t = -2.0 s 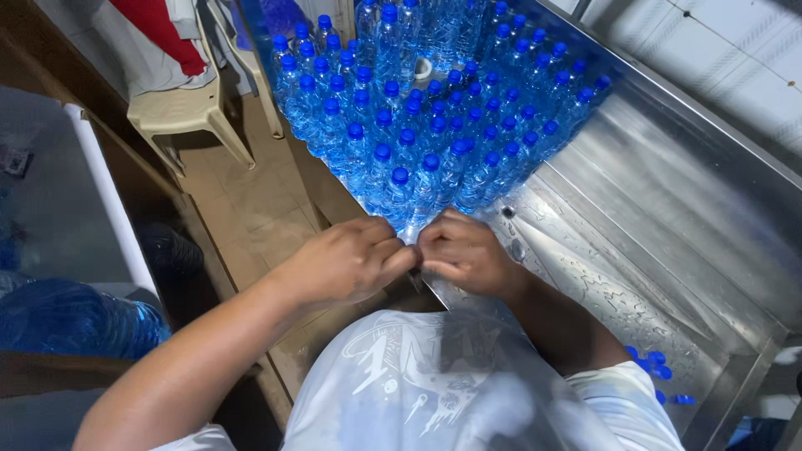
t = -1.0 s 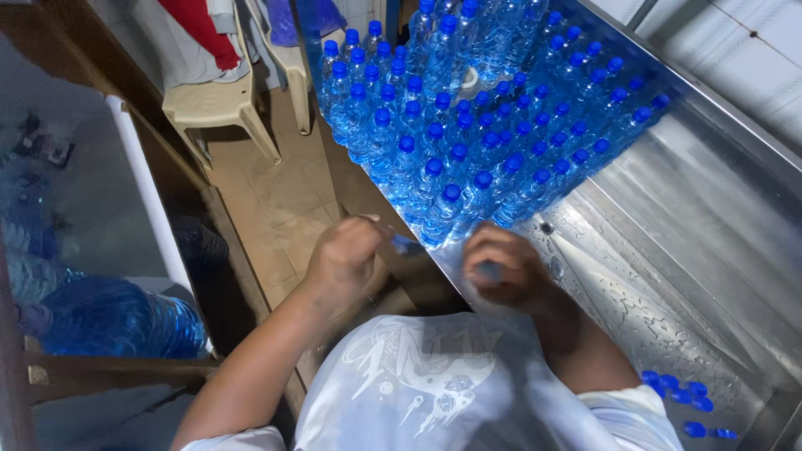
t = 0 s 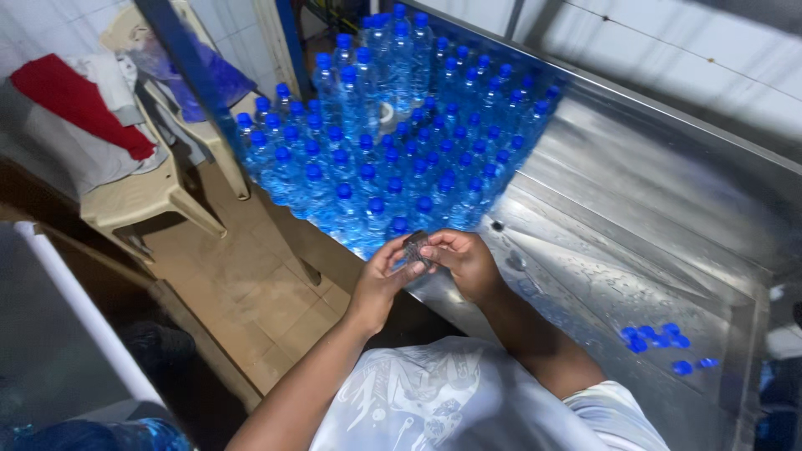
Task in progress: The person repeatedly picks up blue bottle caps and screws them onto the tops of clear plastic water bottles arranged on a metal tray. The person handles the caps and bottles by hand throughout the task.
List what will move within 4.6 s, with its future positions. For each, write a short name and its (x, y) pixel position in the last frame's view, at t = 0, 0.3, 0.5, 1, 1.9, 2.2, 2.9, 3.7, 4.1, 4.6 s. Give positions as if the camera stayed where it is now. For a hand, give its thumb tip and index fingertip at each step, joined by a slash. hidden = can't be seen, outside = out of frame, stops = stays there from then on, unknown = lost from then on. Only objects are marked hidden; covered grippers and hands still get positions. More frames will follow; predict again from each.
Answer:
stack of clear plastic cap seals: (417, 251) (354, 249) (327, 244) (324, 241) (411, 168) (405, 158) (387, 155) (404, 166) (403, 165) (397, 165)
clear plastic cap seal: hidden hidden hidden hidden (435, 161) (545, 96) hidden hidden hidden hidden
clear plastic cap seal: hidden hidden hidden hidden hidden hidden hidden (425, 166) (526, 86) (555, 73)
left hand: (424, 269)/(413, 240) (339, 234)/(365, 231) (320, 233)/(341, 223) (351, 246)/(343, 243) (423, 169)/(423, 169) (426, 162)/(422, 163) (412, 156)/(406, 157) (422, 172)/(421, 168) (420, 163)/(418, 169) (399, 166)/(408, 160)
right hand: (420, 255)/(422, 250) (372, 245)/(377, 243) (357, 242)/(360, 248) (344, 248)/(345, 240) (444, 176)/(439, 172) (539, 89)/(542, 85) (530, 106)/(545, 74) (433, 175)/(432, 171) (545, 86)/(530, 78) (557, 70)/(557, 61)

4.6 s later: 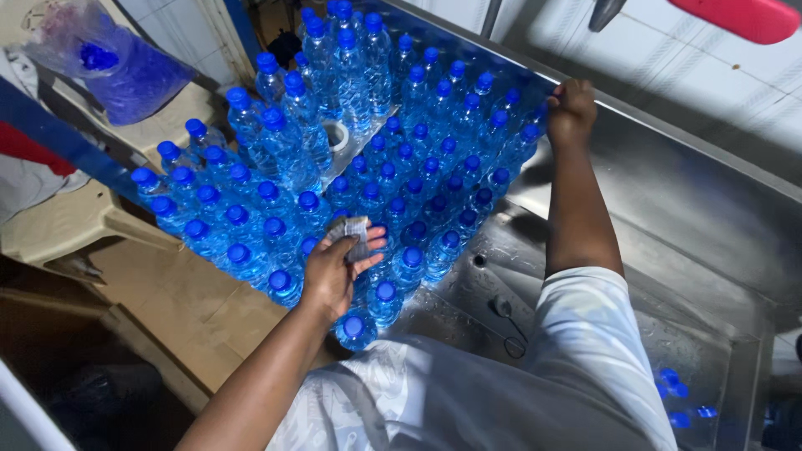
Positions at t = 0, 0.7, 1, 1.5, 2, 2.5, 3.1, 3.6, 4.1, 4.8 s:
stack of clear plastic cap seals: (352, 236) (342, 235) (347, 236) (340, 241) (328, 252) (331, 252) (327, 246) (326, 250) stops
left hand: (354, 240)/(367, 225) (355, 242)/(362, 223) (363, 242)/(367, 226) (357, 242)/(356, 228) (353, 252)/(346, 242) (354, 252)/(357, 258) (351, 247)/(346, 240) (337, 247)/(338, 239) (358, 252)/(350, 250) (343, 247)/(338, 245)
right hand: (554, 94)/(555, 84) (532, 78)/(542, 80) (530, 72)/(536, 79) (526, 93)/(526, 95) (359, 244)/(360, 233) (389, 236)/(380, 228) (494, 106)/(496, 97) (478, 135)/(489, 93) (363, 250)/(362, 241) (492, 92)/(497, 80)

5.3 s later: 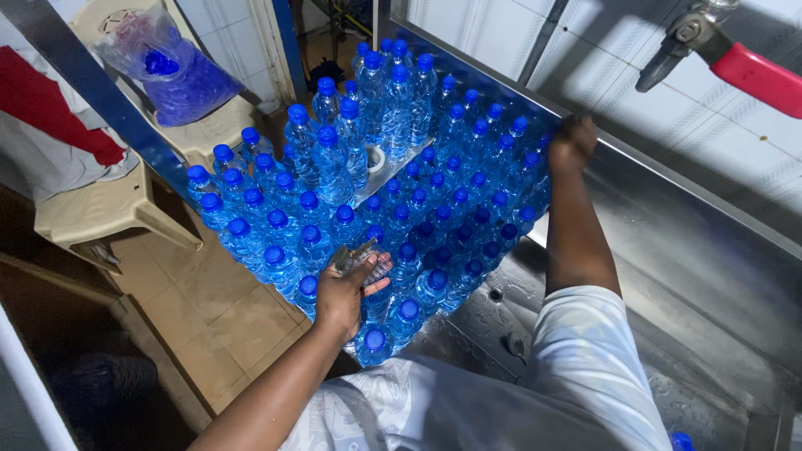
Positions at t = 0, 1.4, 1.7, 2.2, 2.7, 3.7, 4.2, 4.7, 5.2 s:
clear plastic cap seal: hidden (386, 275) (428, 231) (515, 134) hidden hidden hidden hidden hidden
left hand: (378, 259)/(370, 258) (378, 274)/(375, 268) (385, 270)/(375, 260) (382, 260)/(376, 256) (377, 261)/(369, 254) (382, 269)/(378, 267) (379, 266)/(352, 259) (373, 260)/(363, 261) (375, 256)/(362, 260)
right hand: (564, 112)/(572, 110) (400, 280)/(400, 283) (438, 223)/(424, 225) (509, 125)/(506, 128) (436, 175)/(450, 161) (392, 267)/(393, 262) (511, 116)/(522, 103) (517, 112)/(530, 105) (496, 104)/(512, 89)

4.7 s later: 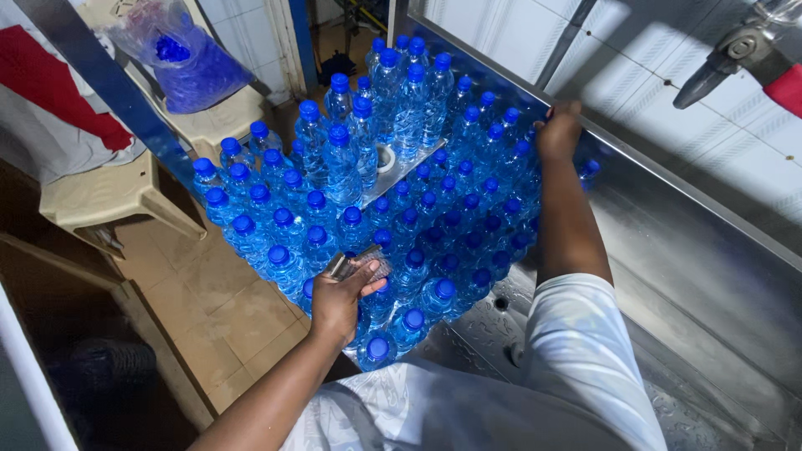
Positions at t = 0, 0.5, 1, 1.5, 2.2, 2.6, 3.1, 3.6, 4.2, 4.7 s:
clear plastic cap seal: hidden hidden hidden hidden hidden hidden hidden (383, 265) (486, 134) (515, 106)
left hand: (377, 267)/(366, 267) (379, 263)/(365, 266) (380, 264)/(370, 260) (372, 267)/(365, 267) (364, 263)/(356, 264) (374, 260)/(364, 257) (373, 265)/(366, 264) (376, 268)/(378, 265) (383, 266)/(379, 258) (386, 267)/(384, 261)
right hand: (531, 118)/(545, 113) (511, 111)/(529, 96) (392, 265)/(386, 245) (427, 220)/(418, 214) (482, 109)/(477, 100) (412, 228)/(408, 204) (384, 263)/(381, 247) (401, 267)/(390, 262) (478, 134)/(476, 133) (506, 101)/(510, 99)

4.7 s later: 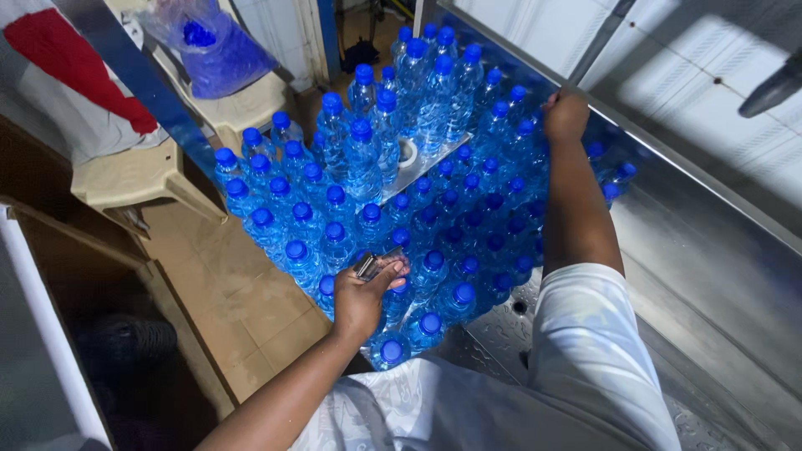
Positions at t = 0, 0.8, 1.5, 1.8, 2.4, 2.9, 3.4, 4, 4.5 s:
left hand: (405, 270)/(403, 264) (410, 269)/(407, 261) (408, 266)/(402, 258) (410, 265)/(402, 261) (412, 272)/(409, 265) (400, 258)/(407, 256) (400, 252)/(405, 251) (407, 254)/(405, 252) (421, 260)/(414, 247)
right hand: (538, 98)/(543, 95) (507, 106)/(539, 99) (456, 195)/(450, 172) (406, 273)/(406, 256) (425, 280)/(416, 278) (498, 102)/(503, 97) (490, 96)/(490, 67) (405, 258)/(405, 244) (419, 255)/(418, 246)

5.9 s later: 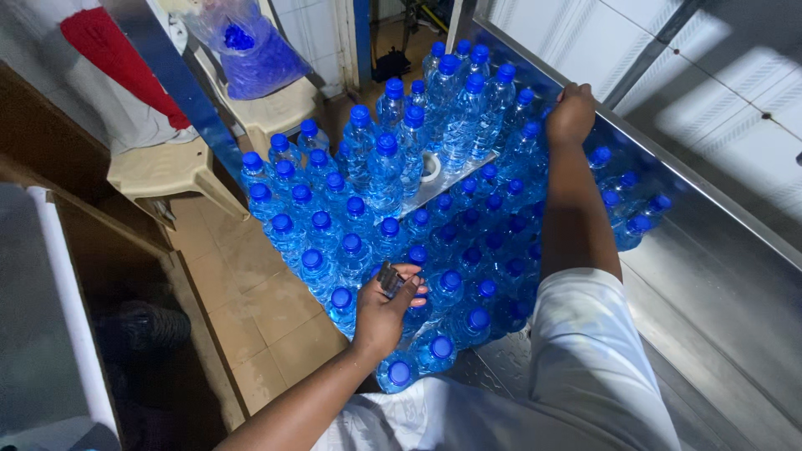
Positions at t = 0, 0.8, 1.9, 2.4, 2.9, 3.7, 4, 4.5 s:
stack of clear plastic cap seals: (393, 281) (396, 277) (407, 282) (409, 280) (411, 282) (412, 281) (421, 288) (425, 286)
left hand: (418, 284)/(419, 275) (406, 278)/(421, 268) (430, 288)/(430, 283) (432, 286)/(435, 285) (427, 287)/(433, 293) (441, 290)/(440, 287) (445, 298)/(447, 292) (447, 293)/(453, 294)
right hand: (548, 101)/(558, 96) (559, 120)/(556, 90) (426, 304)/(425, 278) (434, 295)/(441, 290) (457, 292)/(445, 287) (525, 129)/(527, 121) (533, 80)/(534, 82) (525, 73)/(518, 70)

